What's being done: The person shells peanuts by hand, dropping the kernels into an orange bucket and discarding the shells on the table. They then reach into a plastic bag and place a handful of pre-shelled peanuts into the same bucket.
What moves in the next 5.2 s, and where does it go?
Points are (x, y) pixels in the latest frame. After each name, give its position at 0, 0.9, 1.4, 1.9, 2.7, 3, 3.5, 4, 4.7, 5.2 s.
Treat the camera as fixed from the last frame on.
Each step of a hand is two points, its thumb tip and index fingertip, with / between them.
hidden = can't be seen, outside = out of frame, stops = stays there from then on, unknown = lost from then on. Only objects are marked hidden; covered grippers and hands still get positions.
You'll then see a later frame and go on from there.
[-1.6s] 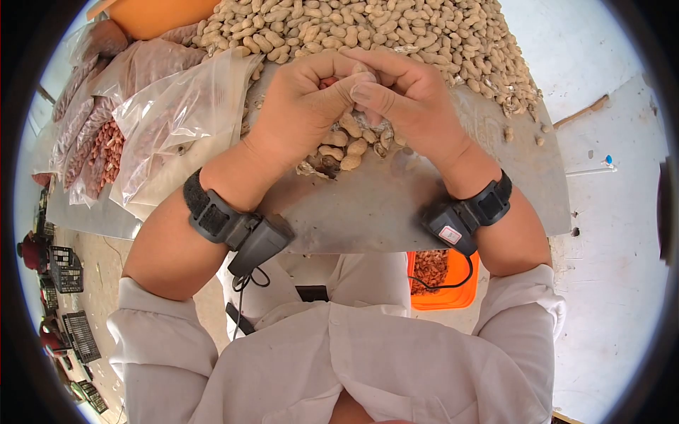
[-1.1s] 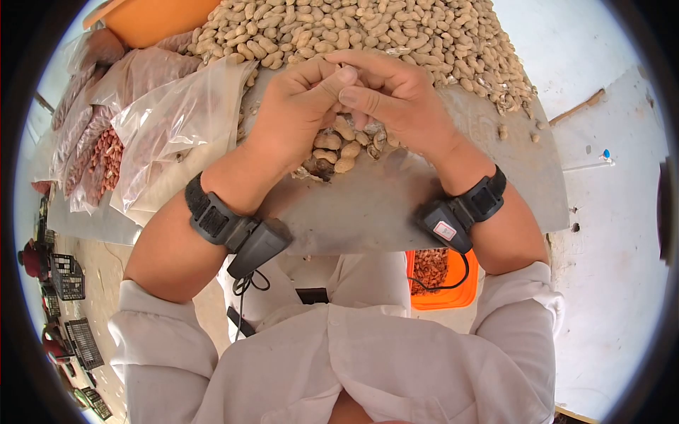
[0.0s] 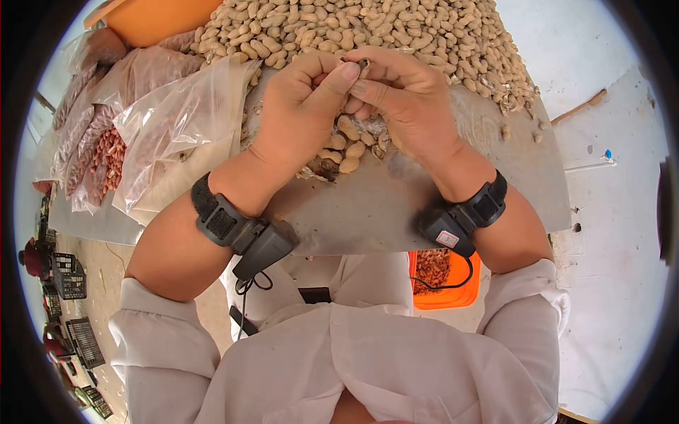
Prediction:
handful of red peanut kernels: (320, 79) (322, 79) (325, 89) (327, 99) (326, 96) (303, 83) (293, 80) (303, 84) (309, 76) (312, 77)
tan peanut pod: (359, 66) (364, 73) (350, 76) (336, 71) (355, 66) (397, 66) hidden hidden hidden hidden
tan peanut pod: (355, 151) (355, 151) (355, 151) (355, 151) (355, 151) (355, 151) (355, 151) (355, 106) (360, 65) (356, 65)
left hand: (353, 68)/(355, 83) (354, 70)/(353, 80) (333, 60)/(350, 66) (325, 68)/(338, 84) (333, 70)/(349, 82) (308, 56)/(338, 55) (298, 49)/(326, 48) (311, 54)/(337, 54) (344, 67)/(358, 61) (350, 71)/(359, 58)
right hand: (357, 85)/(347, 60) (368, 76)/(365, 68) (367, 72)/(362, 63) (354, 89)/(347, 82) (384, 61)/(375, 52) (404, 64)/(390, 49) (369, 146)/(357, 137) (360, 114)/(351, 109) (374, 76)/(371, 60) (366, 74)/(356, 65)

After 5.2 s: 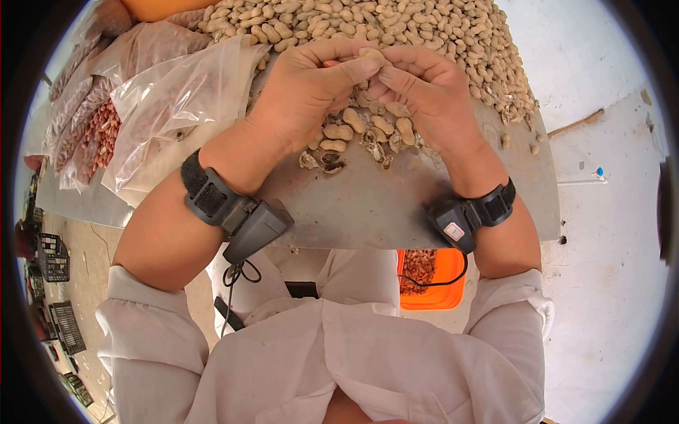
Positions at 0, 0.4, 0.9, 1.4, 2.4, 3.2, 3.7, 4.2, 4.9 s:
tan peanut pod: (373, 58) (371, 57) (369, 58) (374, 55) (372, 51) (382, 50) (412, 49) (419, 83) hidden
left hand: (371, 63)/(380, 52) (372, 61)/(380, 52) (375, 60)/(381, 61) (373, 54)/(375, 61) (355, 49)/(369, 57) (362, 54)/(371, 63) (332, 28)/(350, 43) (333, 29)/(348, 47) (348, 38)/(360, 61)
right hand: (387, 68)/(375, 58) (376, 72)/(368, 60) (373, 80)/(363, 63) (374, 78)/(368, 68) (379, 67)/(380, 51) (390, 60)/(391, 44) (447, 45)/(420, 28) (413, 54)/(401, 45) (366, 141)/(351, 115)

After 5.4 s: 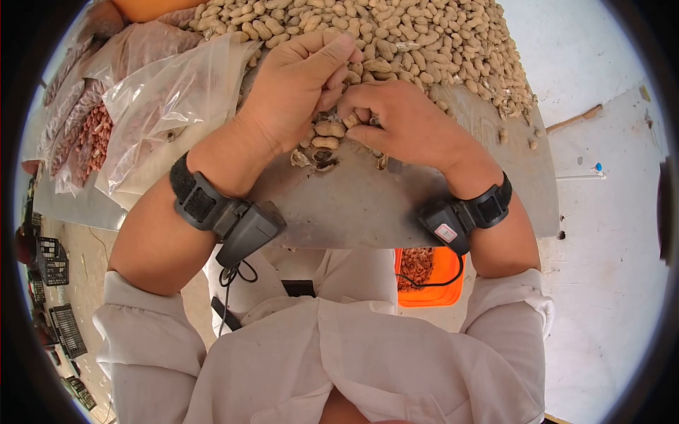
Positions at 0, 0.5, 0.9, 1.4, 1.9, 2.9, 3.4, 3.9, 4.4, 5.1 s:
handful of red peanut kernels: hidden (321, 65) (329, 67) (331, 65) (332, 67) hidden hidden (331, 66) (344, 82) (351, 87)
tan peanut pod: (349, 119) (346, 119) (345, 119) (345, 115) (344, 113) (348, 99) (366, 57) (372, 59) hidden hidden
left hand: (347, 40)/(356, 60) (365, 52)/(370, 72) (370, 63)/(374, 78) (369, 62)/(372, 77) (371, 65)/(375, 77) (357, 41)/(363, 69) (358, 47)/(369, 63) (367, 62)/(376, 68) (381, 84)/(387, 85) (379, 95)/(382, 95)
right hand: (357, 129)/(353, 114) (359, 125)/(347, 109) (359, 123)/(350, 109) (357, 120)/(346, 104) (355, 118)/(354, 107) (360, 107)/(353, 93) (374, 75)/(371, 51) (359, 87)/(353, 67) (352, 107)/(347, 92) (352, 113)/(352, 96)

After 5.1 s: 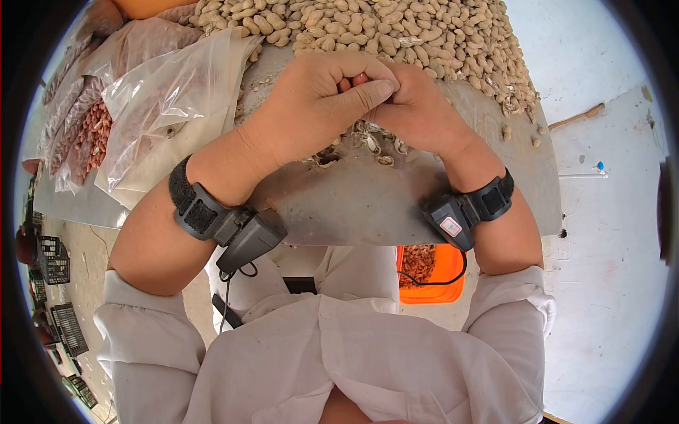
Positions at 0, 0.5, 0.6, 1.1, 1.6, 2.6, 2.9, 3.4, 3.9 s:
handful of red peanut kernels: (353, 82) (355, 84) (355, 85) (358, 87) (358, 85) (327, 56) (335, 59) (357, 94) (360, 99)
left hand: (382, 89)/(385, 90) (384, 94)/(387, 93) (384, 96)/(386, 92) (382, 99)/(384, 96) (384, 97)/(385, 94) (368, 50)/(371, 64) (374, 60)/(377, 63) (391, 104)/(379, 115) (395, 112)/(385, 119)
right hand: (355, 108)/(354, 91) (357, 110)/(355, 95) (355, 110)/(356, 95) (357, 116)/(356, 98) (357, 115)/(356, 98) (404, 44)/(393, 32) (401, 44)/(388, 34) (382, 59)/(362, 65) (378, 68)/(362, 69)

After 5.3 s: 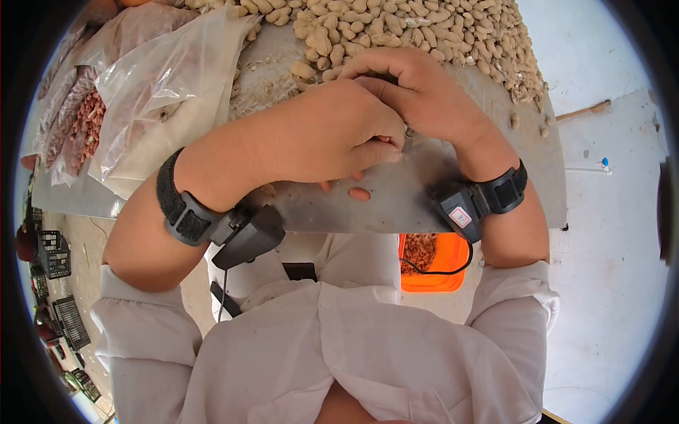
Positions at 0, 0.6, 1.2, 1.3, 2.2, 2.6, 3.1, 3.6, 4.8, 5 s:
red peanut kernel: (325, 185) (325, 185) (325, 185) (325, 185) hidden hidden hidden (309, 183) hidden hidden
left hand: (385, 155)/(379, 156) (365, 3)/(371, 37) outside/(324, 16) outside/(319, 11) outside/(319, 12) outside/(317, 12) outside/(328, 25) outside/(358, 18) outside/(361, 42) outside/(359, 31)
right hand: (360, 85)/(347, 81) (387, 30)/(371, 25) (379, 55)/(376, 48) (378, 62)/(376, 55) (305, 206)/(288, 203) (297, 206)/(285, 198) (315, 185)/(307, 155) (321, 186)/(311, 174) (331, 162)/(325, 156) (363, 53)/(363, 43)

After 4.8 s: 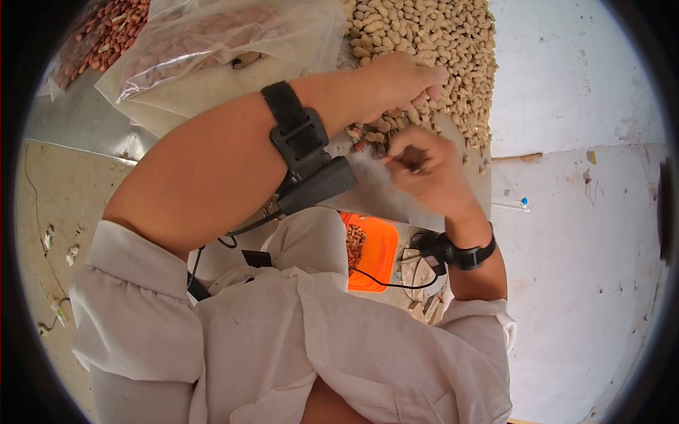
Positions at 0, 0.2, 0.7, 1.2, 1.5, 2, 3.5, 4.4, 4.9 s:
handful of red peanut kernels: hidden (419, 93) (403, 85) hidden hidden hidden (438, 85) (277, 16) (306, 25)
left hand: (444, 72)/(432, 97) (440, 58)/(436, 92) (419, 42)/(426, 74) (417, 33)/(422, 51) (418, 32)/(423, 52) (419, 33)/(425, 53) (451, 103)/(435, 103) (276, 3)/outside (295, 30)/(279, 17)
right hand: (391, 164)/(396, 159) (443, 111)/(450, 109) (426, 81)/(430, 77) (371, 151)/(363, 132) (367, 143)/(354, 121) (368, 137)/(352, 123) (460, 91)/(459, 84) (464, 101)/(457, 88) (459, 98)/(453, 86)

